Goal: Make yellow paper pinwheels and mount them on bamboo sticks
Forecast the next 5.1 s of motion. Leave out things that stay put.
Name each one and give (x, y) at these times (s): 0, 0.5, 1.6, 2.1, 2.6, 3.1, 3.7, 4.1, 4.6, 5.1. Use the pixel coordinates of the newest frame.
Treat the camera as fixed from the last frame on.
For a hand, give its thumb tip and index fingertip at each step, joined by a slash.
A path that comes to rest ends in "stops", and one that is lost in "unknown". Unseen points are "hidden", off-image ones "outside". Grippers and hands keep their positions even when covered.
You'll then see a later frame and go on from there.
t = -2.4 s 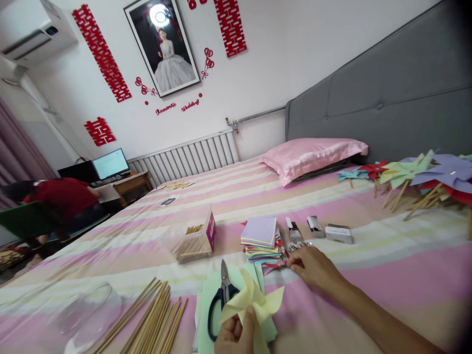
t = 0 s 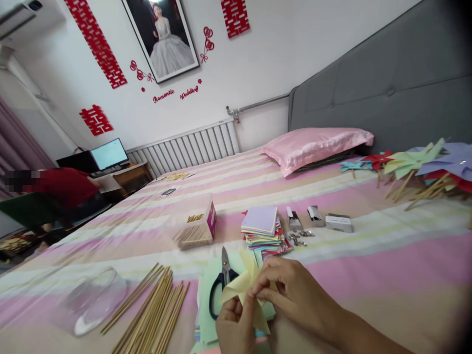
small silver thumbtack: (251, 293) (255, 290) (254, 290) (255, 290) (253, 291) (255, 292) (257, 288) (261, 289) (241, 287) (243, 287)
left hand: (255, 286)/(252, 294) (255, 285)/(252, 291) (261, 289)/(254, 290) (260, 288)/(254, 289) (256, 286)/(252, 289) (256, 288)/(252, 288) (260, 290)/(256, 282) (263, 292)/(265, 295) (244, 286)/(243, 288) (246, 286)/(245, 287)
right hand: (261, 292)/(251, 298) (262, 289)/(258, 296) (263, 290)/(259, 297) (263, 289)/(258, 299) (265, 287)/(263, 282) (262, 287)/(254, 289) (264, 285)/(258, 287) (262, 291)/(255, 293) outside outside

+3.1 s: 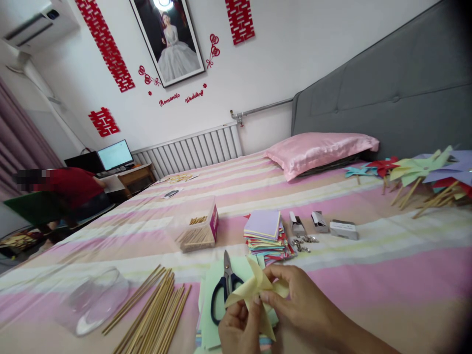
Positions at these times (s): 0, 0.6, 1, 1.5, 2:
small silver thumbtack: (259, 297) (261, 293) (265, 294) (245, 291) (247, 291)
left hand: (260, 292)/(256, 293) (264, 295)/(260, 287) (267, 297)/(269, 300) (248, 291)/(246, 292) (250, 291)/(249, 292)
right hand: (266, 292)/(258, 294) (268, 290)/(262, 292) (267, 296)/(259, 298) outside outside

